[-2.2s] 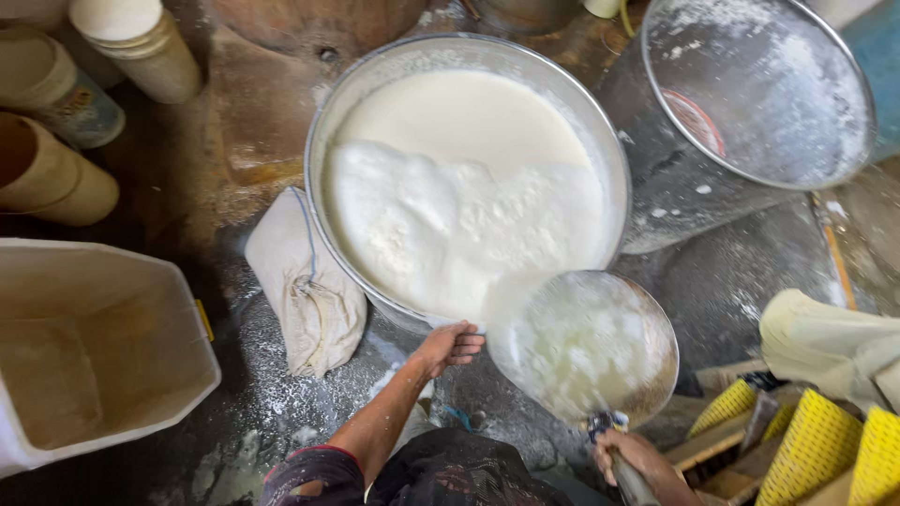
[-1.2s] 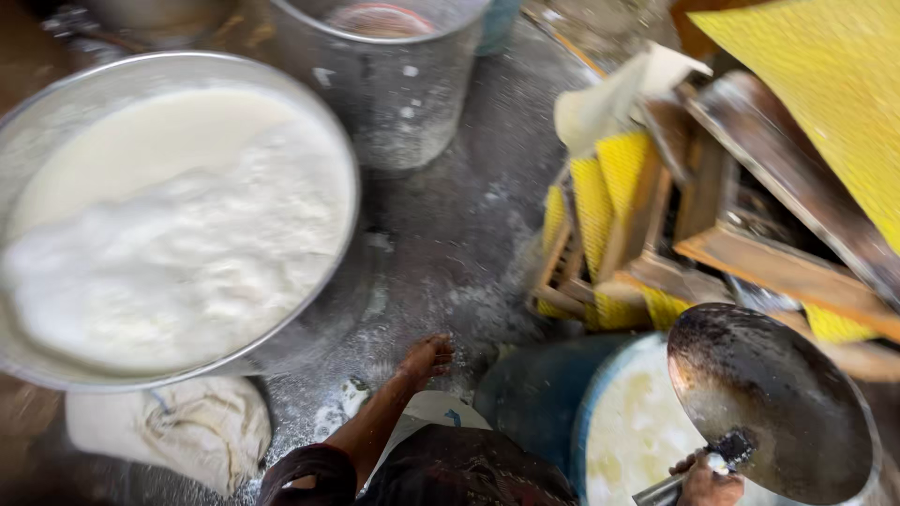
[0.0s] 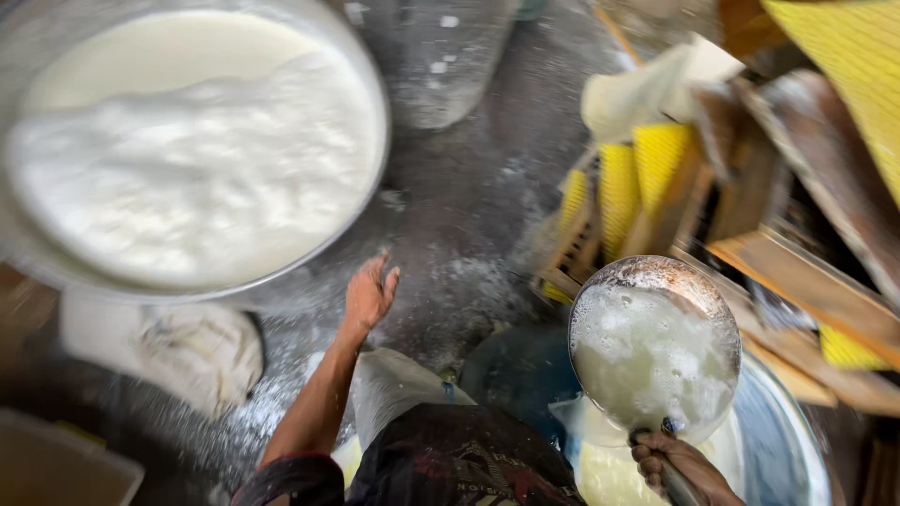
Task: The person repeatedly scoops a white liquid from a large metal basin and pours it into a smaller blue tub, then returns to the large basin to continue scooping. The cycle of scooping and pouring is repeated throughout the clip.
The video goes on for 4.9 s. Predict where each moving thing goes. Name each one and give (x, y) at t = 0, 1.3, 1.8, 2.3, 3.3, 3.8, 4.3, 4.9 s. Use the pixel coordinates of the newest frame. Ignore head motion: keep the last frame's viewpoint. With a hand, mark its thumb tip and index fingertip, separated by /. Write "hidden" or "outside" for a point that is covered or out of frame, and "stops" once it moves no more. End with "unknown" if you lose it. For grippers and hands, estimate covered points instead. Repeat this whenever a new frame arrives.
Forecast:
wide metal scoop pan with tube handle: (655, 351) (567, 131) (809, 442) (748, 477) (603, 301) (395, 200) (330, 142) (232, 48)
left hand: (397, 272)/(387, 252) (390, 245)/(389, 227) (668, 435)/(687, 428) (659, 449)/(670, 434) (310, 247)/(296, 226) (247, 260)/(232, 251) (246, 264)/(233, 257) (252, 254)/(243, 261)
right hand: (648, 437)/(644, 441) (512, 213)/(519, 203) (745, 486)/(751, 490) (691, 493)/(685, 496) (587, 378)/(589, 387) (427, 265)/(430, 275) (378, 191)/(380, 191) (273, 59)/(279, 60)

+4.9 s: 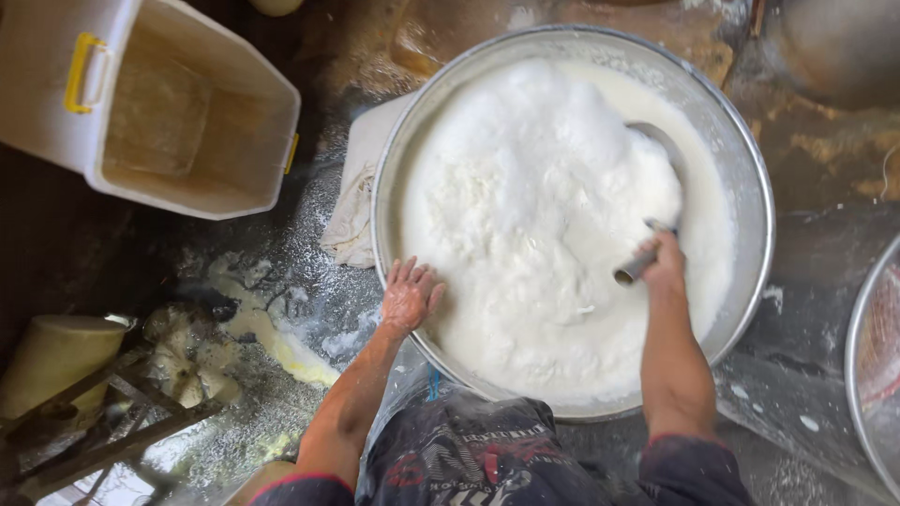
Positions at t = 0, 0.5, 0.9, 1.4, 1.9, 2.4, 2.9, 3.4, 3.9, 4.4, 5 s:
wide metal scoop pan with tube handle: (652, 183) (558, 121) (516, 151) (602, 215) (686, 275) (619, 165) (508, 125) (556, 201) (668, 277) (653, 244) (571, 111)
left hand: (441, 285)/(433, 272) (453, 289)/(443, 274) (452, 281)/(440, 268) (447, 270)/(440, 258) (445, 271)/(439, 252) (454, 270)/(447, 253) (456, 279)/(447, 262) (453, 272)/(447, 256) (445, 270)/(442, 254) (447, 272)/(444, 255) (452, 277)/(446, 262)
right hand: (656, 224)/(658, 232) (573, 156)/(579, 154) (541, 189)/(561, 154) (620, 256)/(653, 230) (669, 339)/(676, 334) (607, 228)/(608, 237) (529, 167)/(549, 140) (577, 239)/(601, 203) (675, 349)/(713, 326) (628, 314)/(632, 322) (574, 172)/(578, 167)

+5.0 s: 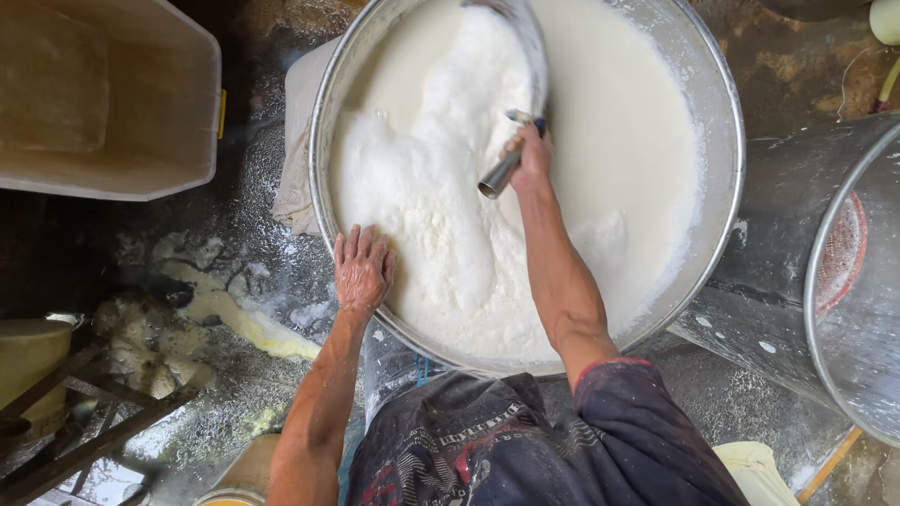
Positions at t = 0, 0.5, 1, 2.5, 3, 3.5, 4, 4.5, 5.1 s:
wide metal scoop pan with tube handle: (513, 59) (459, 128) (573, 202) (456, 66) (511, 156) (626, 236) (604, 199) (527, 75) (478, 114)
right hand: (521, 129)/(526, 124) (485, 169)/(508, 124) (588, 255)/(625, 219) (486, 123)/(509, 92) (535, 198)/(558, 155) (632, 302)/(671, 276) (582, 271)/(587, 277) (535, 147)/(537, 146) (504, 146)/(521, 103)

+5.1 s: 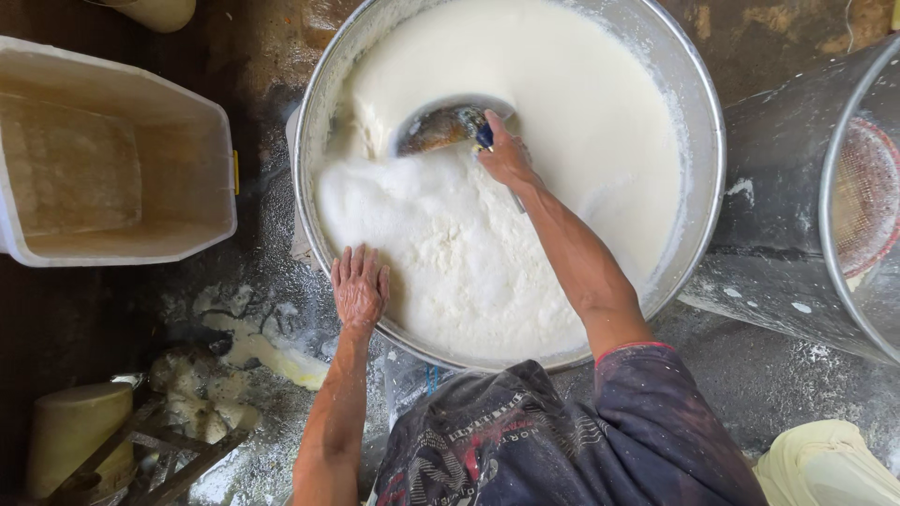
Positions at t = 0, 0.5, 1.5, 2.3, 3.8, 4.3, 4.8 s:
wide metal scoop pan with tube handle: (451, 128) (566, 168) (531, 101) (448, 139) (478, 298) outside outside
left hand: (384, 267)/(373, 250) (379, 262)/(370, 242) (377, 264)/(368, 246) (377, 275)/(369, 258) (384, 286)/(387, 261) outside outside
right hand: (482, 153)/(491, 110) (591, 206)/(619, 171) (543, 170)/(548, 167) (474, 164)/(478, 123) (481, 403)/(525, 374) outside outside

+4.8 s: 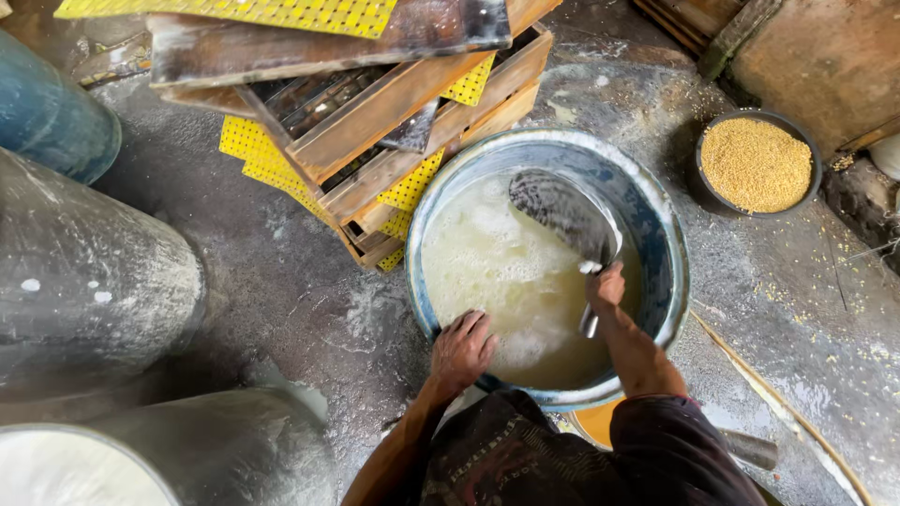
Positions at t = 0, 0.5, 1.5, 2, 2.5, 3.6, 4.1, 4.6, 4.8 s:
wide metal scoop pan with tube handle: (567, 218) (525, 237) (260, 379) outside (231, 306) (497, 242) (395, 255) (162, 449) (108, 492)
left hand: (494, 337)/(487, 316) (487, 334)/(481, 313) outside outside (201, 461)/(201, 441) (411, 336)/(399, 324) (276, 417)/(286, 411) outside outside
right hand: (594, 268)/(602, 270) (535, 290)/(530, 300) (334, 406)/(347, 412) (156, 504)/(159, 495) (253, 356)/(252, 355) (510, 297)/(505, 302) (458, 308)/(464, 315) (249, 459)/(264, 459) (202, 484)/(209, 486)

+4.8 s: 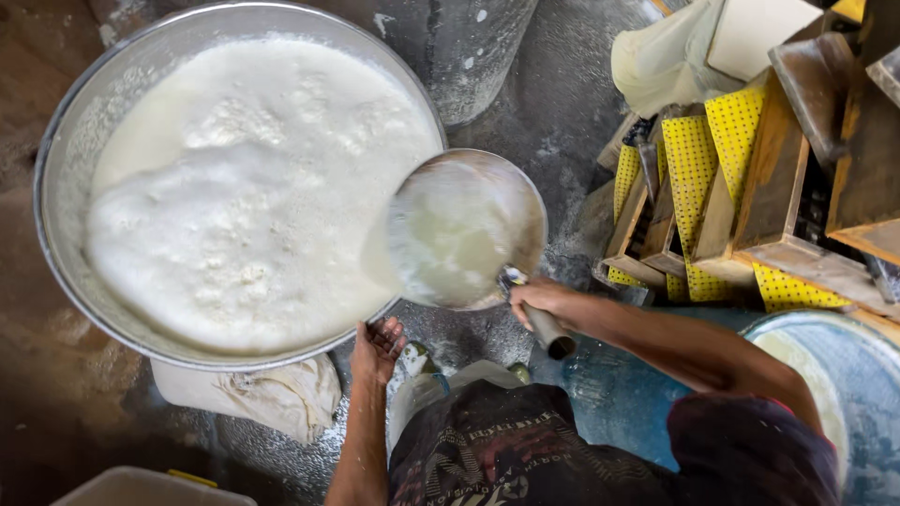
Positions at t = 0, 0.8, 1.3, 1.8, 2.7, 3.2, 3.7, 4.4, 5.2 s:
wide metal scoop pan with tube handle: (467, 232) (827, 311) (894, 463) (839, 414) (551, 255) (447, 174) (329, 56) (199, 144) (303, 154)
left hand: (359, 324)/(383, 321) (646, 348)/(632, 337) (730, 413)/(717, 369) (728, 407)/(704, 364) (344, 329)/(335, 342) (338, 327)/(308, 337) (343, 335)/(309, 351) (344, 319)/(314, 332) (339, 317)/(309, 335)
right hand: (513, 302)/(518, 310) (745, 365)/(746, 361) outside (787, 458)/(780, 455) (579, 330)/(587, 344) (498, 227)/(500, 226) (373, 73)/(378, 75) (233, 138)/(236, 126) (346, 145)/(323, 112)

